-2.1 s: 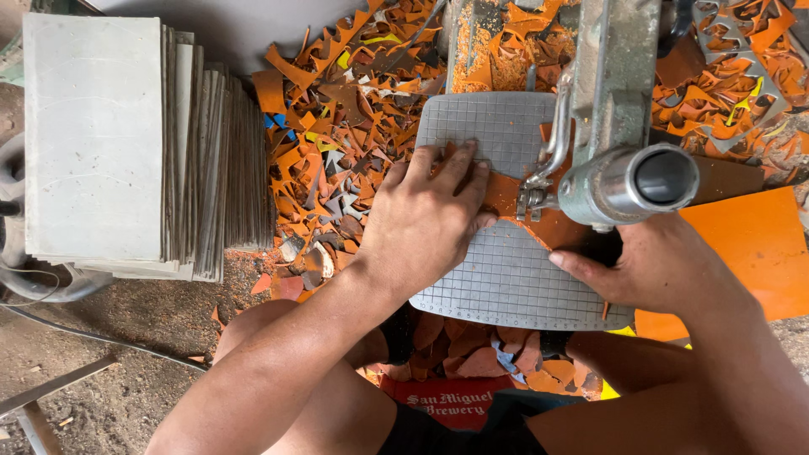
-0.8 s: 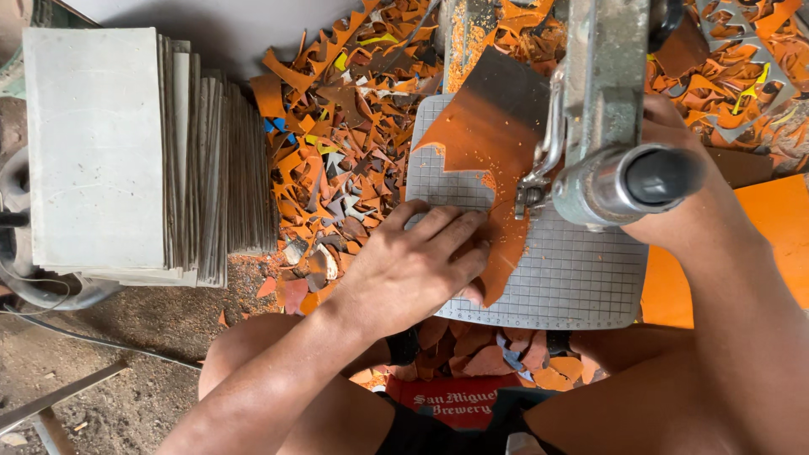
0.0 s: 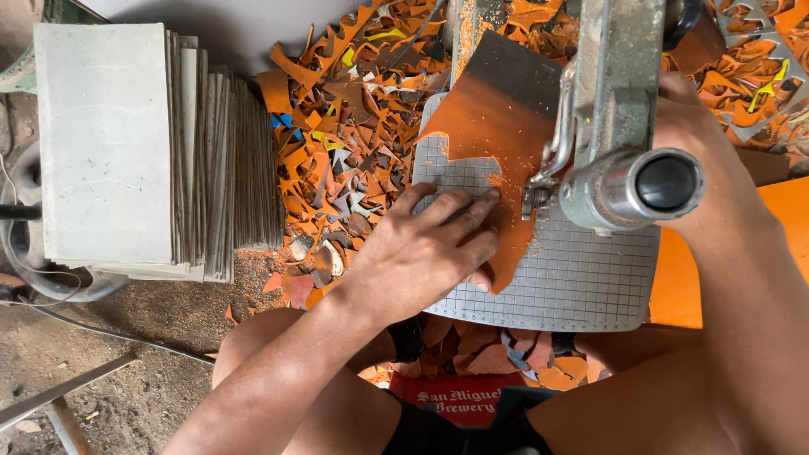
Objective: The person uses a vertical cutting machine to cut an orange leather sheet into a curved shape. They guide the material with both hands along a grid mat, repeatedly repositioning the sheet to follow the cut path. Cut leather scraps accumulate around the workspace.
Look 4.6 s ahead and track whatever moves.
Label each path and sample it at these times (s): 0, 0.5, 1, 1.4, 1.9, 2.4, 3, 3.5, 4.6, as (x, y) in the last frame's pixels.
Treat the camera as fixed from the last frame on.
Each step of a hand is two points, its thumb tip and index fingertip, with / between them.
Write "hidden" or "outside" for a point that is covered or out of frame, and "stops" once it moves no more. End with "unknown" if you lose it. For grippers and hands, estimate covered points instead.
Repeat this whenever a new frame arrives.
large orange leather sheet with jagged edge: (497, 136) (492, 131) (487, 128) (486, 124) (485, 118) (473, 113) (459, 110) (460, 105) (454, 100)
left hand: (490, 287)/(478, 241) (500, 281)/(482, 229) (508, 273)/(486, 223) (511, 263)/(486, 220) (514, 252)/(487, 210) (523, 246)/(487, 205) (521, 249)/(490, 199) (454, 231)/(539, 146) (475, 211)/(516, 134)
right hand: (584, 166)/(584, 152) (584, 141)/(582, 123) (581, 122)/(581, 94) (587, 102)/(582, 88) (574, 73)/(573, 81) (568, 62)/(570, 67) (561, 81)/(569, 71) (600, 246)/(620, 213) (539, 246)/(572, 216)

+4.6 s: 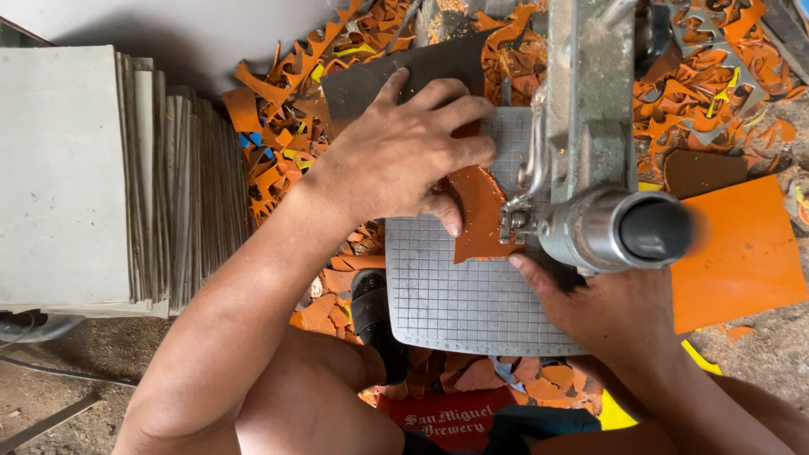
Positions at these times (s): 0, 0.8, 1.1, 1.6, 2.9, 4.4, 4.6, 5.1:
large orange leather sheet with jagged edge: (423, 120) (387, 137) (364, 156) (352, 215) (454, 369) (460, 357) (459, 357) (455, 367)
left hand: (451, 232)/(488, 152) (446, 235)/(469, 150) (450, 244)/(457, 163) (469, 255)/(437, 187) (481, 315)/(421, 314) (465, 271)/(452, 227) (464, 274)/(455, 232) (473, 293)/(490, 249)
right hand: (517, 265)/(548, 234) (527, 250)/(552, 234) (533, 244)/(556, 231) (529, 244)/(551, 229) (505, 298)/(522, 251) (568, 321)/(557, 283) (570, 311)/(553, 275) (566, 308)/(549, 266)

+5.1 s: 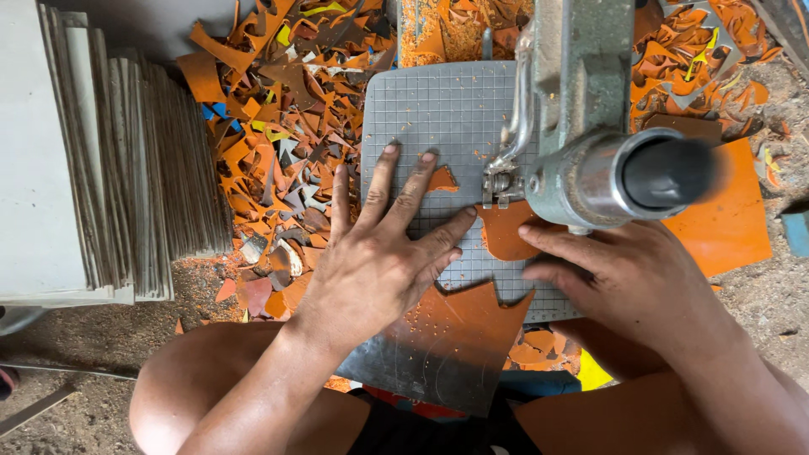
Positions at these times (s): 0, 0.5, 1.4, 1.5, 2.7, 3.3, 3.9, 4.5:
small rounded orange leather piece: (511, 230) (512, 230) (514, 227) (514, 226) (511, 226) (511, 220) (511, 208) (512, 191)
left hand: (454, 263)/(471, 217) (460, 261)/(475, 215) (464, 258)/(477, 212) (462, 258)/(477, 212) (463, 256)/(477, 207) (465, 254)/(476, 202) (466, 247)/(476, 193) (471, 250)/(476, 193)
right hand: (549, 274)/(532, 232) (525, 273)/(532, 236) (530, 260)/(532, 235) (531, 259)/(531, 234) (526, 268)/(528, 238) (530, 248)/(528, 227) (514, 236)/(531, 213) (527, 217)/(530, 200)

